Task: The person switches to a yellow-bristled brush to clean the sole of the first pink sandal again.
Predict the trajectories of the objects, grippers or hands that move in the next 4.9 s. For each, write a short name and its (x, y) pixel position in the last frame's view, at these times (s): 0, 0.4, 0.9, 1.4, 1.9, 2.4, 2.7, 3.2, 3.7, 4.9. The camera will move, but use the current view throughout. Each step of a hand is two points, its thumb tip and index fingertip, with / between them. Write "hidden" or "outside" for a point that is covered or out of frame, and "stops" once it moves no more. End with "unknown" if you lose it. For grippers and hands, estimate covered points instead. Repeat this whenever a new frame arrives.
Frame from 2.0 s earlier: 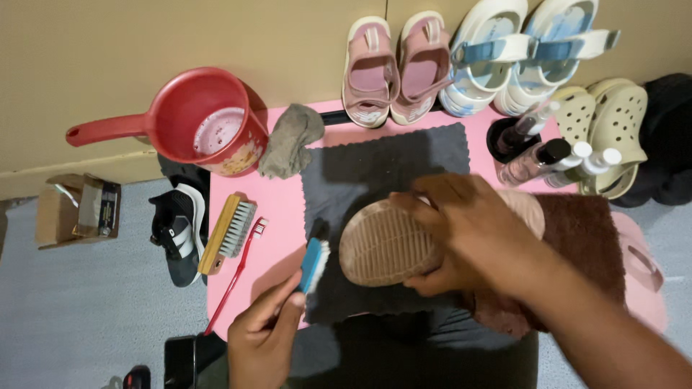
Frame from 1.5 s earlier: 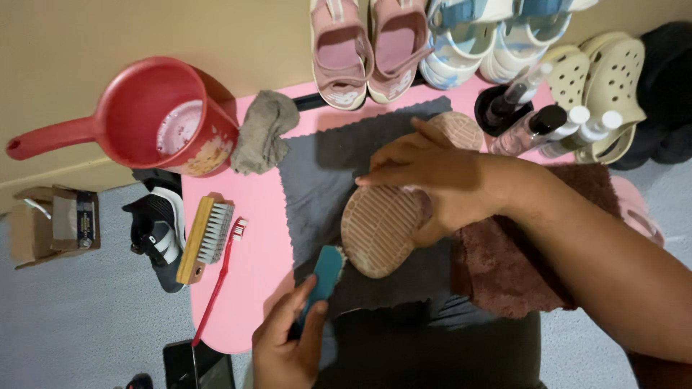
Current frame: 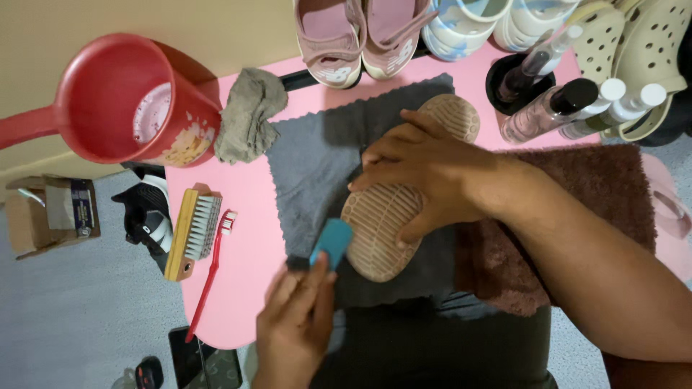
blue scrub brush: (328, 251) (339, 256) (363, 269) (360, 265) (366, 274) (381, 288) (385, 290) (370, 275) (353, 259) (380, 292)
left hand: (329, 278)/(322, 254) (340, 286)/(333, 261) (355, 308)/(353, 278) (357, 300)/(352, 277) (360, 305)/(358, 279) (354, 294)/(349, 275) (374, 323)/(382, 305) (365, 310)/(362, 284) (349, 286)/(344, 267) (374, 319)/(374, 302)

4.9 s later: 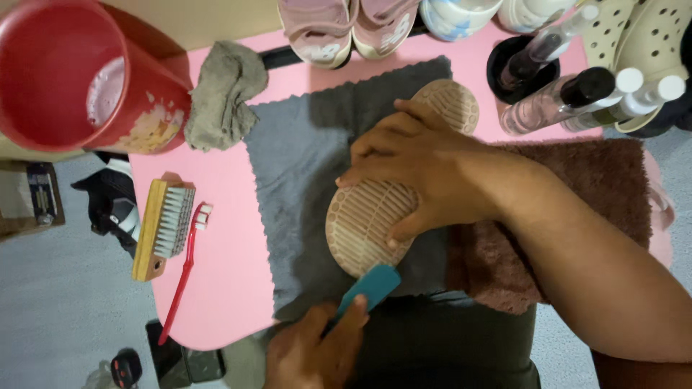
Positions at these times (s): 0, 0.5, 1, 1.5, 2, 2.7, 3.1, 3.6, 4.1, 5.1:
blue scrub brush: (368, 291) (381, 279) (305, 234) (313, 227) (325, 198) (321, 205) (320, 206) (309, 199) (327, 209) (341, 219)
pink sandal with tan ridged sole: (398, 182) (398, 181) (401, 186) (417, 163) (414, 151) (400, 149) stops
left hand: (361, 319)/(362, 302) (368, 306)/(374, 290) (300, 268)/(296, 238) (311, 258)/(305, 226) (320, 231)/(317, 205) (318, 237)/(316, 217) (318, 241)/(315, 219) (307, 228)/(303, 207) (319, 243)/(322, 235) (337, 248)/(333, 227)
right hand: (394, 242)/(342, 188) (395, 240)/(345, 190) (396, 244)/(344, 176) (417, 239)/(361, 158) (403, 174)/(362, 124) (391, 187)/(348, 142) stops

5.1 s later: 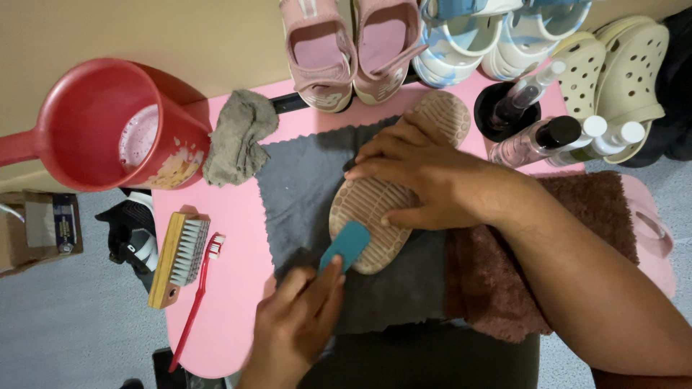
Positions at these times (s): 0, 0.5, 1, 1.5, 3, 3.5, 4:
blue scrub brush: (344, 250) (337, 242) (341, 247) (366, 269) (355, 287) (340, 286) (345, 290)
left hand: (340, 278)/(336, 258) (321, 290)/(334, 258) (337, 277)/(337, 258) (353, 311)/(360, 280) (346, 314)/(347, 296) (335, 318)/(337, 295) (340, 317)/(340, 302)

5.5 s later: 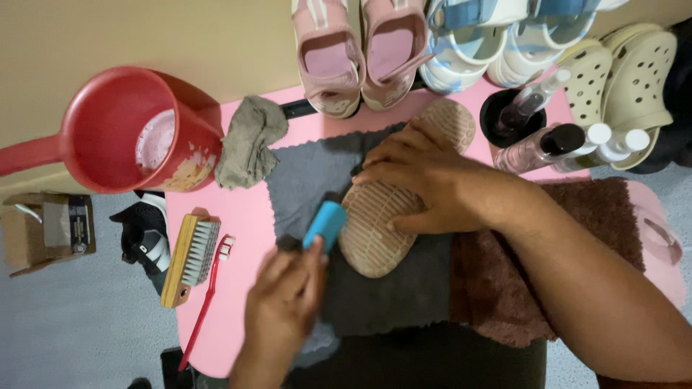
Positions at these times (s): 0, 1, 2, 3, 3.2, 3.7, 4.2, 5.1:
blue scrub brush: (322, 229) (333, 240) (336, 239) (357, 258) (342, 245) (355, 253) (375, 275) (363, 263)
left hand: (322, 261)/(320, 239) (329, 277)/(328, 249) (330, 276)/(329, 252) (352, 290)/(353, 265) (333, 286)/(342, 262) (343, 291)/(353, 266) (365, 308)/(371, 285) (360, 291)/(357, 291)

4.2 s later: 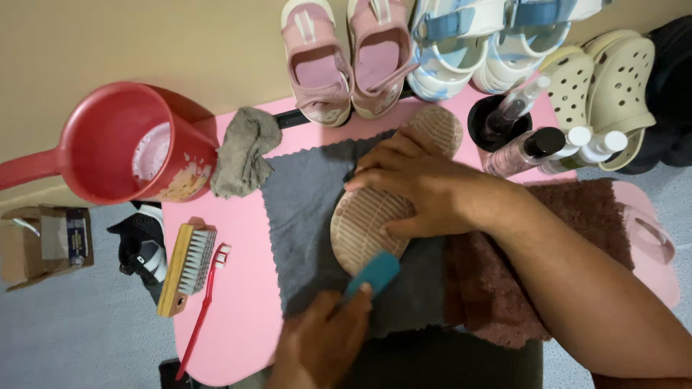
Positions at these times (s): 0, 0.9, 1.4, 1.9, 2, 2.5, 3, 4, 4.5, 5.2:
blue scrub brush: (371, 279) (359, 268) (357, 294) (352, 302) (359, 295) (368, 286) (353, 263) (353, 257) (326, 242) (320, 246)
left hand: (362, 312)/(367, 289) (356, 296)/(354, 296) (349, 325)/(351, 305) (346, 320)/(346, 322) (350, 328)/(351, 308) (359, 323)/(364, 293) (350, 292)/(351, 276) (351, 286)/(350, 269) (329, 276)/(324, 252) (322, 277)/(317, 254)

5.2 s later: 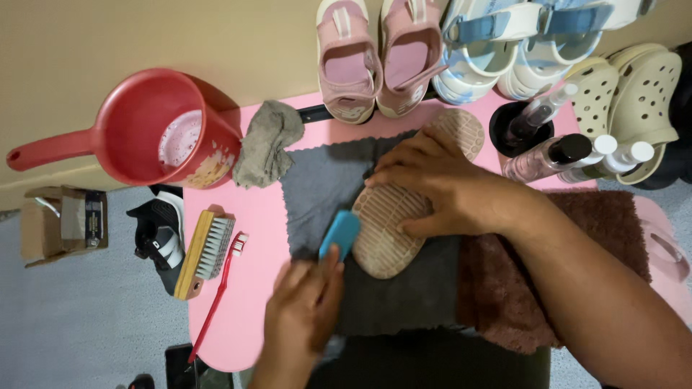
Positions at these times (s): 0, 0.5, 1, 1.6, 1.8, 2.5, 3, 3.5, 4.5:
blue scrub brush: (337, 239) (343, 256) (350, 273) (344, 275) (361, 291) (353, 285) (342, 275) (368, 284) (338, 249)
left hand: (338, 269)/(335, 247) (345, 289)/(340, 265) (352, 304)/(352, 285) (346, 301)/(343, 292) (359, 321)/(358, 300) (354, 320)/(354, 299) (344, 311)/(337, 284) (365, 311)/(363, 295) (339, 279)/(334, 255)

